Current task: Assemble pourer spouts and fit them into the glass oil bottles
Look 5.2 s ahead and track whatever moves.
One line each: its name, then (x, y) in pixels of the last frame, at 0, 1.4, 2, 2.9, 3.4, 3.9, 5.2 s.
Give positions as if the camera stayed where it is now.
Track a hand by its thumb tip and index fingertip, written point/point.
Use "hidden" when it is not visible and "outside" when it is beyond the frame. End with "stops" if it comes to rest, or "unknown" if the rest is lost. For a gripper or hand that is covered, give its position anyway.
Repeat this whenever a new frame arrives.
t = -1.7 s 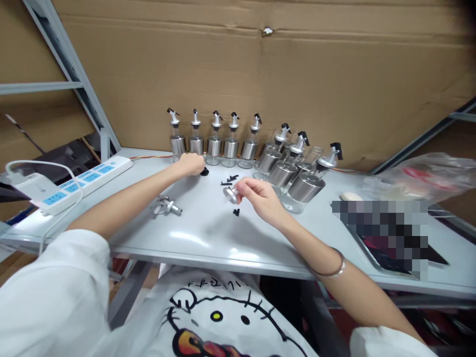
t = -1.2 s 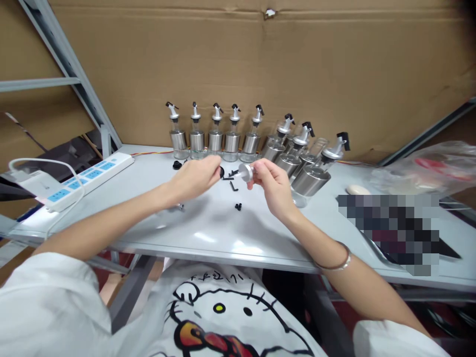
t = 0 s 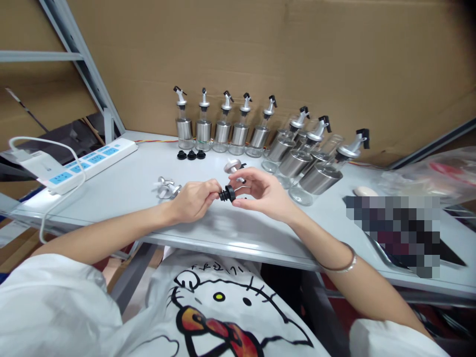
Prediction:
silver pourer spout: (234, 167) (247, 182) (236, 193) (231, 193) (231, 194) (227, 195) (225, 201)
black ribbed stopper: (228, 194) (222, 193) (222, 196) (221, 193) (220, 195) (221, 196) (224, 206)
left hand: (214, 194)/(219, 196) (214, 195)/(219, 191) (219, 198)/(219, 194) (220, 197)/(220, 191) (221, 199)/(219, 196) (227, 202)/(211, 199) (220, 211)/(223, 202)
right hand: (233, 206)/(231, 180) (250, 178)/(250, 177) (239, 193)/(244, 191) (232, 196)/(238, 197) (231, 196)/(234, 196) (226, 197)/(223, 192) (235, 200)/(225, 197)

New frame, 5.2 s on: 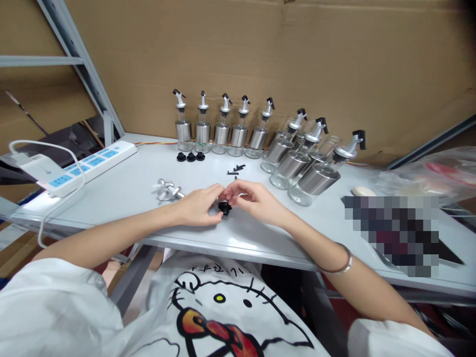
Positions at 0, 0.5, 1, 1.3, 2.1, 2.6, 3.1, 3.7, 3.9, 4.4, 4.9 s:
silver pourer spout: (225, 202) (228, 194) (227, 189) (228, 192) (228, 196) (226, 201) (226, 202) (223, 201) (223, 198) (224, 197) (223, 190)
black ribbed stopper: (224, 207) (225, 198) (227, 194) (227, 196) (227, 201) (225, 205) (225, 206) (223, 204) (222, 202) (224, 202) (223, 196)
left hand: (220, 212)/(223, 203) (224, 205)/(222, 194) (229, 201)/(223, 190) (230, 201)/(225, 191) (232, 209)/(236, 200) (231, 214)/(241, 207) (226, 215)/(239, 209) (221, 212)/(236, 207) (221, 209)/(237, 204) (221, 212)/(224, 194) (219, 206)/(213, 191)
right hand: (235, 201)/(225, 198) (235, 195)/(228, 190) (231, 201)/(228, 192) (231, 205)/(231, 193) (231, 210)/(230, 201) (231, 212)/(229, 205) (230, 213)/(230, 206) (226, 211)/(228, 204) (224, 209)/(228, 203) (224, 212)/(228, 201) (227, 206)/(226, 195)

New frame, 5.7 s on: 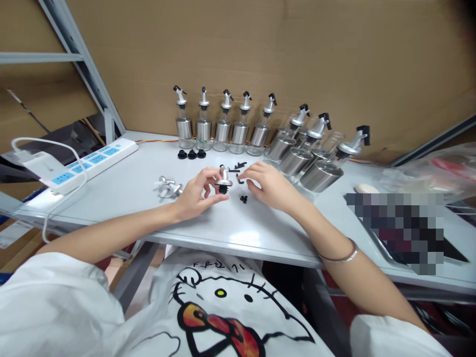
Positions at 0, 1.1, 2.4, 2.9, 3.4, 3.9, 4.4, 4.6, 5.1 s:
silver pourer spout: (224, 178) (230, 191) (229, 186) (228, 188) (225, 185) (227, 187) (226, 187) (227, 185) (226, 181)
black ribbed stopper: (223, 188) (225, 200) (223, 195) (223, 198) (221, 196) (223, 200) (223, 200) (222, 197) (221, 190)
black spout lever cap: (240, 180) (243, 187) (232, 175) (231, 177) (227, 174) (230, 179) (229, 179) (236, 185) (231, 200)
left hand: (227, 197)/(220, 182) (232, 208)/(233, 200) (232, 204)/(233, 194) (233, 208)/(233, 194) (231, 206)/(231, 189) (231, 210)/(231, 193) (230, 206)/(230, 192) (230, 203)/(230, 192) (230, 197)/(231, 185)
right hand: (248, 182)/(238, 183) (249, 186)/(245, 186) (234, 184)/(242, 184) (233, 186)/(241, 186) (227, 204)/(236, 188) (227, 201)/(238, 199) (227, 199)/(236, 203) (228, 199)/(236, 209) (236, 185)/(241, 197)

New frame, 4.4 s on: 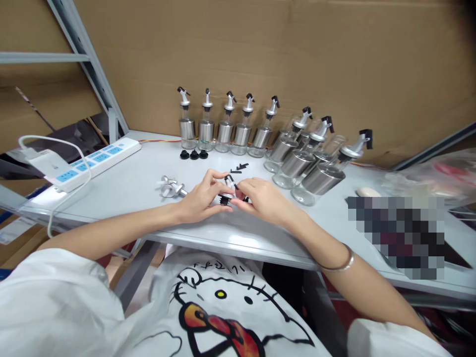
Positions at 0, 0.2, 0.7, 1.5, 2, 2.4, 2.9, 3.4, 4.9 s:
black ribbed stopper: (225, 200) (224, 197) (223, 190) (223, 196) stops
black spout lever cap: (231, 179) (238, 186) (233, 200) (235, 184) (236, 176) (234, 174) stops
right hand: (229, 199)/(238, 204) (230, 199)/(238, 210) (238, 186)/(243, 197) (242, 186)/(240, 189) (244, 180)/(245, 187) (242, 181)/(246, 189) (241, 183)/(244, 189) (238, 186)/(243, 190) (231, 196)/(235, 202)

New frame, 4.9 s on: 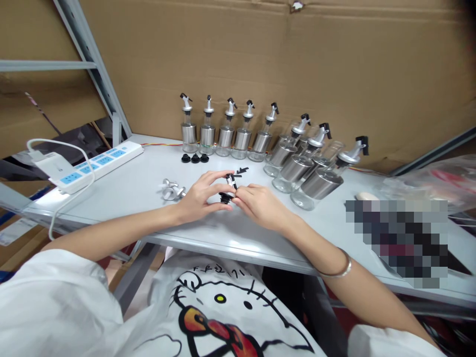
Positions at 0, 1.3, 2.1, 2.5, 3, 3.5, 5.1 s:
silver pourer spout: (229, 188) (244, 174) (237, 178) (237, 182) (239, 183) (239, 187) (236, 181)
black ribbed stopper: (225, 198) (240, 185) (234, 187) (234, 191) (236, 193) (236, 195) (233, 188)
black spout lever cap: (231, 178) (248, 162) (236, 167) (237, 171) (239, 173) (241, 177) (237, 170)
left hand: (233, 210)/(235, 194) (244, 191)/(250, 183) (232, 192)/(238, 185) (233, 194)/(239, 188) (235, 196)/(242, 190) (235, 200)/(242, 194) (234, 192)/(239, 187)
right hand: (232, 199)/(235, 206) (242, 184)/(247, 181) (376, 107)/(402, 78) (328, 116)/(330, 116) (303, 115)/(299, 127) (300, 137)/(302, 139) (366, 155)/(371, 165)

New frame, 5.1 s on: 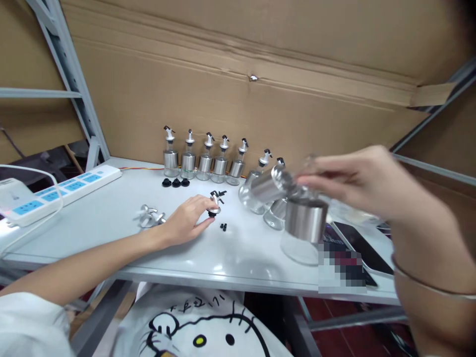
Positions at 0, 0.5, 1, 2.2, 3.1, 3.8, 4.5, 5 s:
silver pourer spout: (214, 206) (215, 207) (216, 210) (218, 213) (218, 214) (218, 213) (218, 214) (218, 217)
black ribbed stopper: (212, 213) (213, 215) (214, 218) (214, 221) stops
black spout lever cap: (215, 196) (216, 197) (216, 200) (219, 203) stops
open glass bottle with steel sleeve: (263, 189) (256, 207) (258, 215) (255, 212) stops
open glass bottle with steel sleeve: (305, 218) (282, 228) (288, 233) (281, 228) stops
glass oil bottle with pourer: (274, 177) (274, 177) (274, 177) (266, 184) (279, 152) (277, 163) (267, 173) (267, 173)
left hand: (212, 217)/(217, 212) (213, 219)/(219, 214) (214, 221)/(220, 216) (215, 225)/(221, 220) stops
right hand: (301, 190)/(308, 195) (272, 204)/(290, 214) (273, 200)/(273, 201) (280, 174)/(270, 164) (312, 125)/(318, 122) (295, 142)/(291, 143) (278, 147)/(267, 143) (264, 160)/(264, 151)

